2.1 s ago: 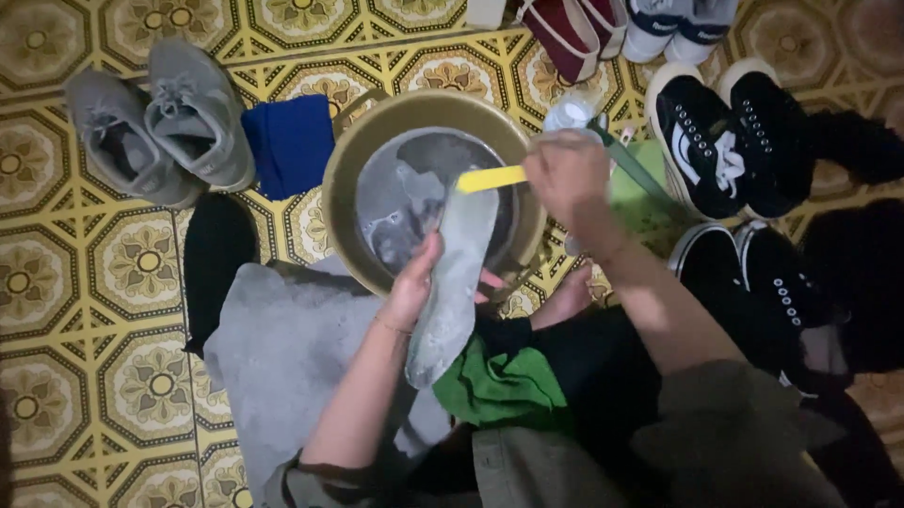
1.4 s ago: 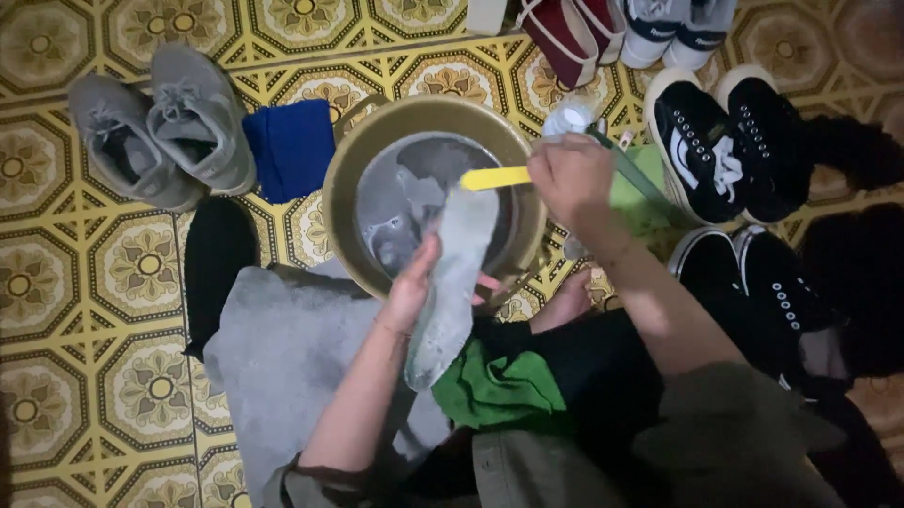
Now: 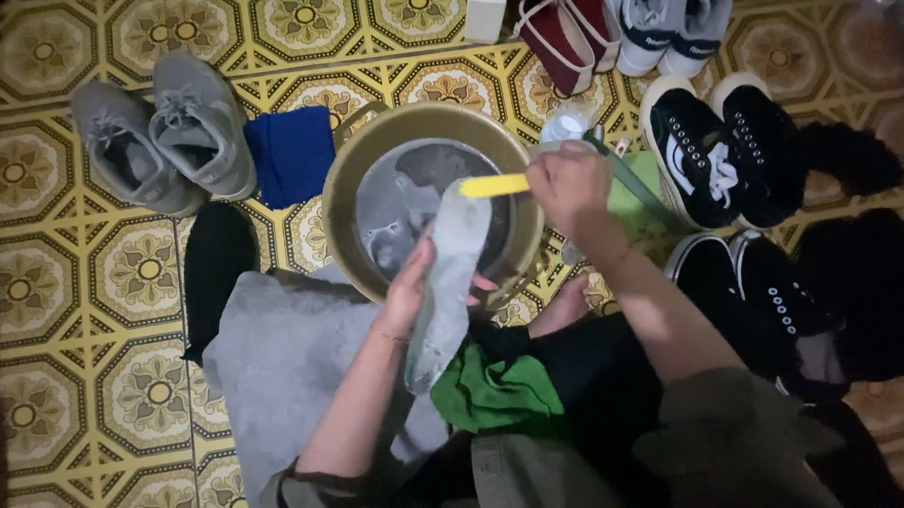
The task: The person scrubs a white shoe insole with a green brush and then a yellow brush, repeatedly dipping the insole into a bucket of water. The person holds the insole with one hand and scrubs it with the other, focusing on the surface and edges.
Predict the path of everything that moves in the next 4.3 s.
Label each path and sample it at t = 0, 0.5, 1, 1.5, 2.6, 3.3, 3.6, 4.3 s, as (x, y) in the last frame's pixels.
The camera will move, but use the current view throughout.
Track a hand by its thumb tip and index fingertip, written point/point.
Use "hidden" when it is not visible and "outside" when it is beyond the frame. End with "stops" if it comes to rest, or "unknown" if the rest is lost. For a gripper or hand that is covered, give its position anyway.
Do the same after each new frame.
yellow brush: (500, 185) (471, 239) (497, 181) (469, 241) (472, 208) (480, 185) (473, 202) (472, 199)
left hand: (419, 237)/(453, 217) (423, 239)/(445, 214) (417, 235)/(442, 210) (417, 232)/(442, 206) (416, 231)/(437, 204) (410, 232)/(443, 212) (414, 234)/(454, 219) (414, 232)/(450, 216)
right hand: (521, 166)/(543, 186) (501, 199)/(517, 216) (512, 167)/(536, 183) (494, 205)/(511, 212) (499, 187)/(519, 204) (503, 176)/(519, 195) (500, 179)/(518, 203) (499, 182)/(521, 208)

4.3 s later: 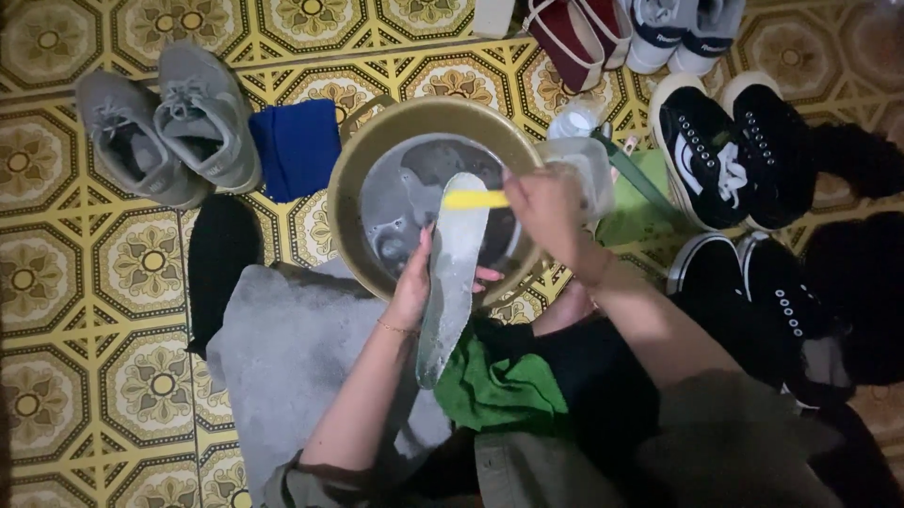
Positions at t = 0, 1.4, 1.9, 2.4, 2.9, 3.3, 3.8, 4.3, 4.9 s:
yellow brush: (480, 199) (506, 176) (472, 227) (500, 174) (492, 203) (477, 220) (493, 190) (487, 216) (510, 187)
left hand: (421, 231)/(457, 215) (430, 234)/(442, 209) (459, 255)/(445, 210) (462, 259)/(466, 223) (446, 251)/(451, 215) (440, 262)/(445, 224) (470, 259)/(461, 209) (447, 246)/(440, 207) (451, 240)/(451, 206)
right hand: (507, 182)/(529, 209) (532, 155)/(551, 183) (503, 186)/(527, 206) (523, 155)/(550, 181) (518, 169)/(541, 196) (511, 185)/(531, 205) (519, 168)/(540, 194) (512, 182)/(535, 208) (532, 164)/(551, 196)

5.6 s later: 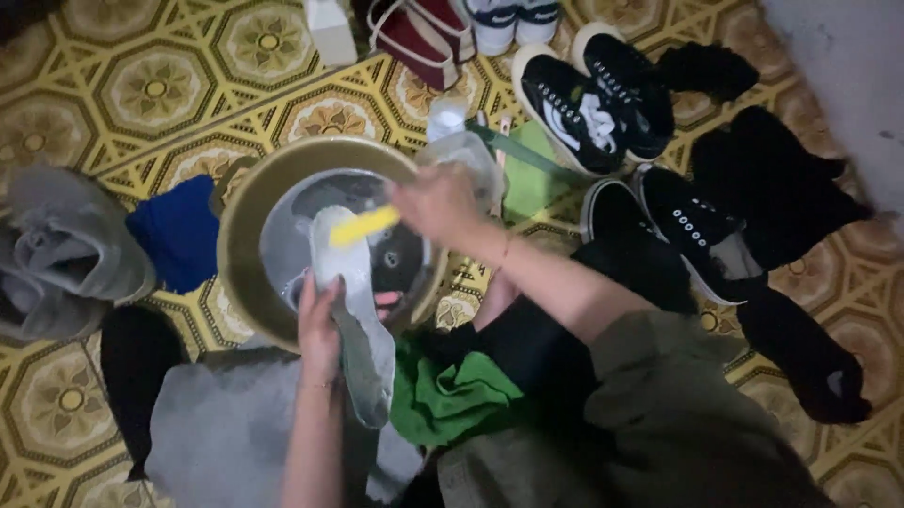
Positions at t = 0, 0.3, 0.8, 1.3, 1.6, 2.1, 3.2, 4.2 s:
white shoe insole: (353, 313) (354, 313) (362, 311) (357, 302) (371, 302) (383, 303) (384, 312) (372, 278)
yellow brush: (369, 223) (376, 216) (366, 240) (384, 218) (390, 198) (380, 251) (384, 230) (401, 229)
left hand: (352, 293)/(343, 260) (337, 286)/(316, 260) (352, 290)/(322, 258) (352, 276)/(323, 251) (373, 271)/(353, 237) (364, 277)/(348, 245) (375, 270)/(365, 245) (336, 267)/(377, 247)
right hand: (391, 194)/(411, 203) (395, 184)/(420, 204) (379, 200)/(406, 217) (399, 185)/(423, 194) (402, 175)/(434, 191) (394, 206)/(420, 214) (400, 191)/(431, 206) (408, 192)/(433, 207)

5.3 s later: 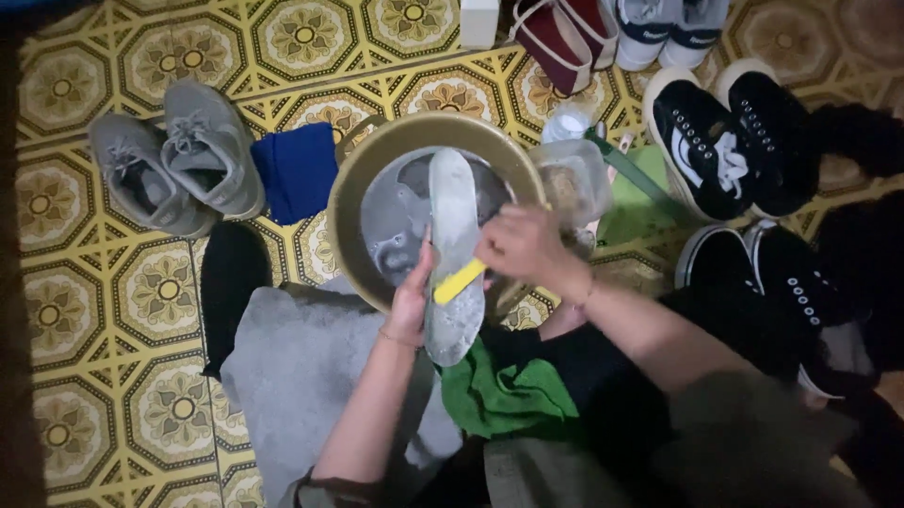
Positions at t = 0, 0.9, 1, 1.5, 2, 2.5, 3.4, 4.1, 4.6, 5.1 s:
white shoe insole: (455, 258) (464, 260) (451, 251) (440, 245) (451, 241) (433, 235) (431, 239) (445, 243) (424, 234) (437, 237)
yellow brush: (465, 277) (503, 204) (481, 253) (484, 231) (494, 221) (477, 274) (489, 261) (491, 249) (478, 278) (467, 221)
left hand: (428, 246)/(442, 220) (467, 295)/(449, 215) (447, 283)/(434, 219) (433, 279)/(427, 225) (443, 253)/(451, 238) (430, 245)/(438, 238) (424, 244)/(430, 254) (435, 248)/(443, 253) (422, 244)/(432, 240) (438, 242)/(433, 216)
right hand: (485, 229)/(497, 239) (521, 173)/(531, 194) (502, 201)/(514, 220) (506, 197)/(517, 208) (515, 187)/(523, 203) (494, 223)/(512, 235) (509, 213)/(525, 226) (506, 209)/(522, 221) (499, 229)/(513, 239) (472, 238)/(478, 238)

